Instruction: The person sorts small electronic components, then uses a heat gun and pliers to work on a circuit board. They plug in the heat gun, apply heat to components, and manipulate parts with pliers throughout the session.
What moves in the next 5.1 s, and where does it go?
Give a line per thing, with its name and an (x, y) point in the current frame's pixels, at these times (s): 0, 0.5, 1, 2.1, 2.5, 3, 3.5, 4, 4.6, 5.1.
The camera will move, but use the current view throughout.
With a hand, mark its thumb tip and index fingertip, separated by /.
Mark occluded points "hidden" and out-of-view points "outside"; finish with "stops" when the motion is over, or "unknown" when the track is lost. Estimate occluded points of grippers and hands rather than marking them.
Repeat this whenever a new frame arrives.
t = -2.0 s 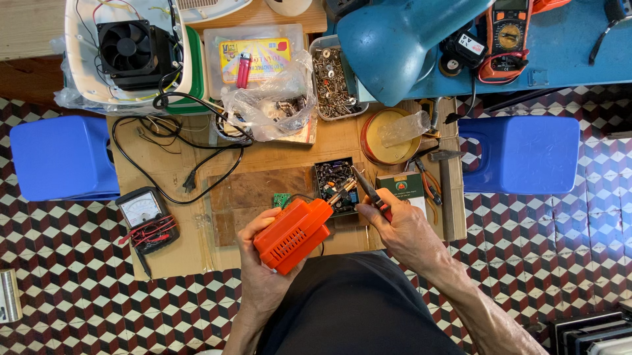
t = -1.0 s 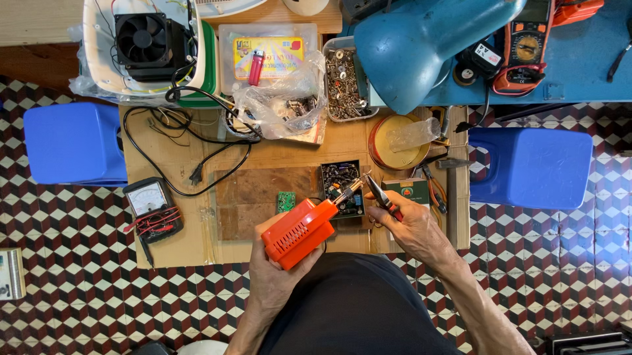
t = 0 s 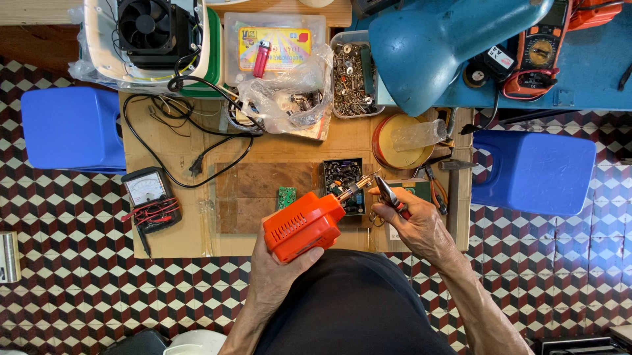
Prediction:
orange soldering gun: (302, 227) (303, 232) (304, 234) (291, 239) (292, 237) (292, 235) (292, 235) (294, 233) (294, 226) (295, 225)
red and black needle-nose pliers: (392, 200) (398, 208) (404, 217) (383, 202) (382, 202) (381, 202) (379, 203) (374, 200) (370, 226) (361, 220)
left hand: (318, 252)/(295, 221) (318, 263)/(294, 218) (311, 264)/(314, 220) (304, 258)/(278, 220) (305, 260)/(278, 219) (304, 258)/(278, 218) (304, 257)/(279, 216) (311, 253)/(280, 215) (312, 248)/(276, 213) (312, 242)/(276, 215)
right hand: (376, 209)/(374, 205) (381, 215)/(380, 203) (383, 224)/(384, 208) (375, 213)/(371, 214) (371, 212)/(371, 215) (372, 216)/(372, 216) (370, 215)/(369, 214) (359, 208)/(357, 213) (368, 215)/(344, 231) (364, 207)/(337, 220)

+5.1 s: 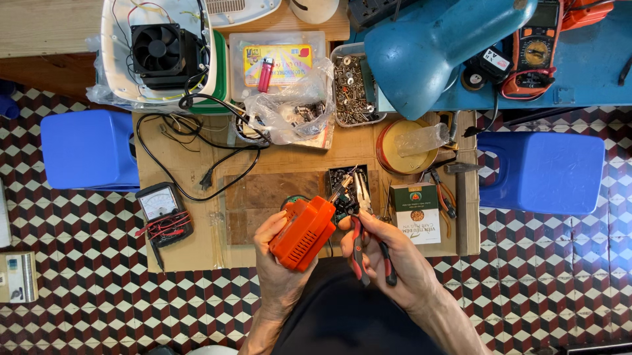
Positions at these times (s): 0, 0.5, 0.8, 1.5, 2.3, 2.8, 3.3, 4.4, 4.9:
orange soldering gun: (303, 233) (304, 235) (304, 237) (306, 238) (324, 217) (331, 222) (327, 221) (332, 225) (332, 229)
red and black needle-nose pliers: (366, 225) (365, 225) (372, 225) (372, 229) (350, 216) (346, 219) (356, 220) (364, 221) (387, 193)
left hand: (320, 249)/(284, 224) (320, 249)/(283, 225) (319, 249)/(283, 228) (325, 253)/(283, 229) (335, 245)/(310, 202) (352, 254)/(334, 222) (347, 234)/(320, 205) (349, 242)/(329, 211) (355, 244)/(325, 213)
right hand: (369, 212)/(343, 226) (366, 208)/(340, 223) (373, 206)/(351, 216) (375, 207)/(350, 213) (347, 204)/(324, 216) (345, 204)/(317, 212) (355, 212)/(340, 221) (362, 207)/(344, 220) (386, 201)/(385, 195)

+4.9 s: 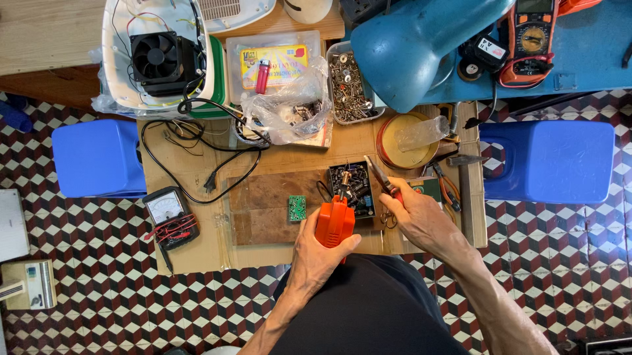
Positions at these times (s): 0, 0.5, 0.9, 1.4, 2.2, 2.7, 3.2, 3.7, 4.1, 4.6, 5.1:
orange soldering gun: (335, 225) (340, 229) (338, 231) (341, 246) (342, 254) (348, 251) (352, 234) stops
red and black needle-nose pliers: (389, 187) (386, 188) (391, 185) (385, 188) (393, 190) (396, 189) (407, 198) (402, 202) (405, 201) (406, 203) (406, 207)
left hand: (357, 239)/(328, 209) (362, 246)/(336, 212) (352, 245)/(347, 227) (327, 246)/(339, 254) (322, 247)/(344, 248) (347, 252)/(351, 254) (372, 255)/(353, 230) (367, 258)/(342, 223) (365, 264)/(333, 215) stops
right hand: (388, 196)/(387, 190) (379, 195)/(372, 179) (386, 194)/(379, 175) (377, 198)/(367, 187) (379, 200)/(376, 192) (386, 198)/(380, 180) (400, 207)/(398, 191) (395, 211)/(394, 190) (397, 211)/(394, 191) (396, 212)/(394, 192) (396, 216)/(396, 197)

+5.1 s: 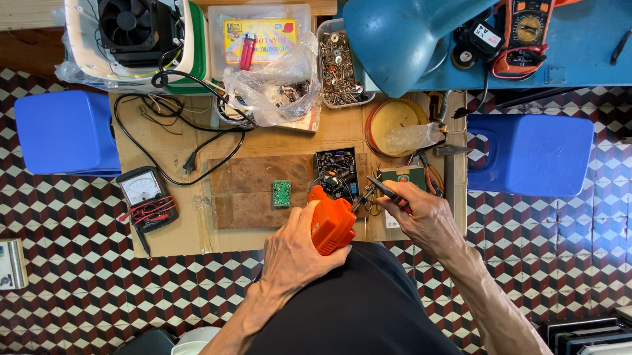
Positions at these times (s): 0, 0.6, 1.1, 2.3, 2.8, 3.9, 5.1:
orange soldering gun: (332, 225) (333, 228) (325, 226) (308, 244) (346, 230) outside outside
red and black needle-nose pliers: (392, 195) (392, 192) (418, 200) (405, 137) (416, 131) stops
left hand: (346, 252)/(317, 202) (348, 255)/(316, 205) (344, 245)/(322, 209) (267, 229)/(335, 221) (334, 230)/(345, 226) outside (444, 242)/(435, 236)
right hand: (382, 205)/(382, 186) (381, 201)/(379, 191) (409, 205)/(419, 207) (387, 152)/(391, 132) (342, 241)/(352, 217) outside outside

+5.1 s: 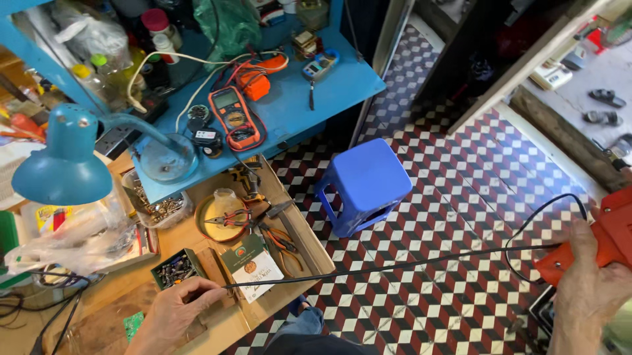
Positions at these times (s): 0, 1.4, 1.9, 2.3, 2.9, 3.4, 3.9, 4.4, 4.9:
orange soldering gun: (610, 235) (371, 82) (373, 75) (364, 76) (345, 105) (385, 118) (326, 118) (260, 188) (288, 173)
black power plug with cord: (202, 290) (207, 183) (191, 243) (147, 326) (135, 330) (124, 337) (172, 304) (205, 258) (222, 225)
left hand: (218, 294)/(220, 293) (193, 185)/(202, 185) (176, 248)/(192, 251) (129, 333)/(140, 330) (116, 338)/(125, 335) (102, 349)/(114, 340) (149, 313)/(163, 297) (202, 259)/(201, 258) (224, 221)/(222, 220)
right hand: (578, 232)/(589, 229) (335, 103)/(334, 99) (337, 97)/(338, 91) (329, 101)/(329, 95) (319, 131)/(314, 127) (335, 109)/(334, 103) (291, 148)/(285, 139) (243, 219)/(241, 223) (269, 193)/(269, 201)

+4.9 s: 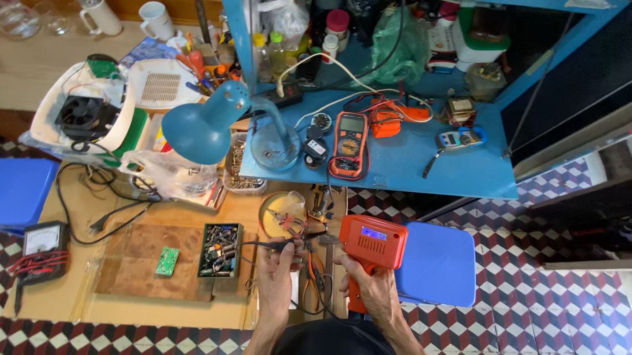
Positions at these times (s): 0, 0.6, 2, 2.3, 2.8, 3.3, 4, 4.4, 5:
orange soldering gun: (372, 244) (402, 234) (412, 153) (412, 153) (412, 153) (412, 153) (412, 153) hidden hidden
black power plug with cord: (284, 247) (304, 236) (316, 228) (344, 237) (350, 215) hidden hidden hidden hidden
left hand: (289, 246)/(287, 241) (310, 241)/(307, 230) (326, 237)/(317, 233) (339, 243)/(343, 239) (350, 218)/(351, 201) (457, 178)/(461, 162) (477, 314)/(465, 321) (604, 336)/(595, 312) outside
right hand: (346, 258)/(339, 259) (376, 245)/(368, 240) (412, 237)/(421, 227) (371, 250)/(370, 234) (344, 289)/(341, 279) outside/(434, 352) outside outside outside

